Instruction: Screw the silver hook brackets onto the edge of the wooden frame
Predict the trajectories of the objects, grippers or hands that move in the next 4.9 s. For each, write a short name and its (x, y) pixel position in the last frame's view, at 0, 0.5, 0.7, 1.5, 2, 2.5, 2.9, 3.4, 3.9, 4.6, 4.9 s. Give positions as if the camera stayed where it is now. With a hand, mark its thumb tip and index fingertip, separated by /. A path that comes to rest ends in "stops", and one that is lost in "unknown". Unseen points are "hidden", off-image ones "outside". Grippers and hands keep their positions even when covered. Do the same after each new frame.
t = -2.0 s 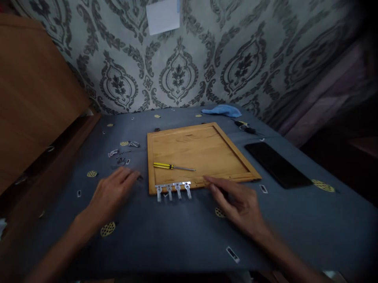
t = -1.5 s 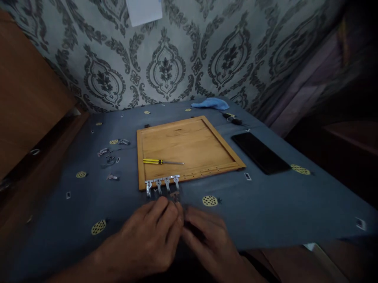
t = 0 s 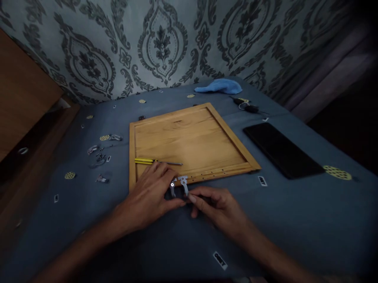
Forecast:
right hand: (184, 195)/(185, 208) (184, 195)/(184, 207) (184, 195)/(184, 206) (185, 193)/(184, 207) (203, 189)/(187, 183) (201, 192)/(180, 185) (200, 191)/(180, 185) (199, 192)/(179, 185) (203, 193)/(185, 187) (200, 195)/(185, 191) (200, 196)/(184, 192)

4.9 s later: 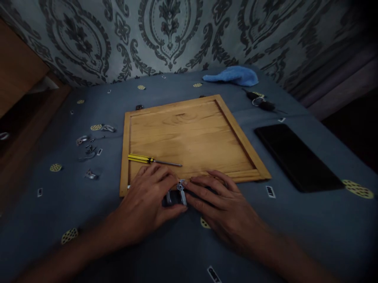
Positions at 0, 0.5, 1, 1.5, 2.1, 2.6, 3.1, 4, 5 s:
yellow and black screwdriver: (151, 160) (151, 160) (151, 160) (151, 160) (151, 160) (151, 160) (150, 161) (125, 164) (144, 174)
left hand: (183, 205)/(180, 188) (175, 205)/(169, 181) (171, 208)/(168, 189) (171, 207)/(169, 188) (173, 208)/(169, 187) (162, 181)/(157, 173) (138, 163)/(145, 160) (119, 152)/(117, 146) (154, 179)/(150, 172)

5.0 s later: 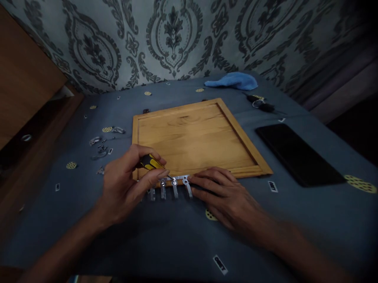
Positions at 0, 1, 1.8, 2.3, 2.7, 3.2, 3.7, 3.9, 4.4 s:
yellow and black screwdriver: (155, 164) (165, 162) (165, 164) (168, 162) (167, 163) (160, 159) (171, 163) (174, 164) (179, 171)
left hand: (165, 167)/(161, 162) (171, 166)/(182, 149) (174, 168)/(186, 155) (175, 167)/(179, 158) (170, 166)/(176, 157) (163, 161)/(164, 148) (174, 166)/(178, 156) (177, 169)/(181, 157) (182, 174)/(194, 167)

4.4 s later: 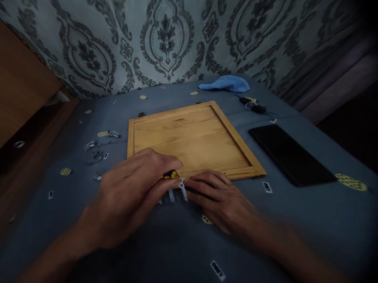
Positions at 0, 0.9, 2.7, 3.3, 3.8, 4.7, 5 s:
silver hook bracket: (184, 190) (184, 191) (185, 186) (187, 183) (187, 183) (182, 189) (184, 190)
yellow and black screwdriver: (172, 175) (177, 182) (174, 154) stops
small metal screw: hidden hidden hidden hidden hidden (94, 151) (172, 172)
left hand: (174, 178)/(186, 171) (174, 177)/(183, 172) (69, 147)/(70, 144) (96, 153)/(95, 147) (98, 151)/(96, 145) (94, 152)/(94, 155) (170, 174)/(167, 176)
right hand: (198, 199)/(180, 196) (200, 199)/(181, 195) (196, 197)/(182, 191) (200, 195)/(183, 186) (197, 195)/(183, 186) (198, 200)/(179, 195) (199, 201)/(177, 194)

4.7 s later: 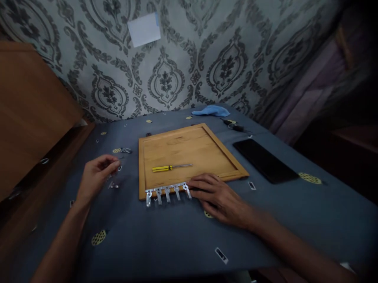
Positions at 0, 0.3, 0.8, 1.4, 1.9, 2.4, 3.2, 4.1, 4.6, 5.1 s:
small metal screw: (120, 160) (180, 172) (187, 180) stops
left hand: (121, 161)/(118, 164) (179, 172)/(176, 175) (188, 179)/(184, 183) (188, 181)/(186, 184) (190, 183)/(186, 184) (188, 183)/(182, 184) (185, 182)/(187, 184) (185, 180)/(192, 185) (184, 174)/(184, 179) (185, 178)/(179, 182)

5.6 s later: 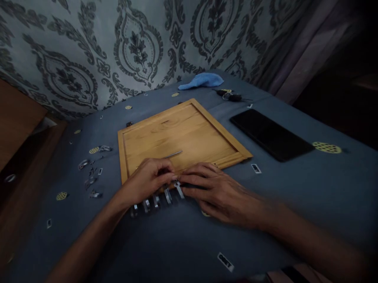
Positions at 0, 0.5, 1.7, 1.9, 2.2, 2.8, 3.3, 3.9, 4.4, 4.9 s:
left hand: (177, 175)/(172, 181) (179, 176)/(174, 174) (183, 176)/(175, 173) (183, 176)/(175, 174) (158, 156)/(154, 164) (165, 174)/(168, 179) (162, 177)/(168, 183) (178, 179)/(178, 182) stops

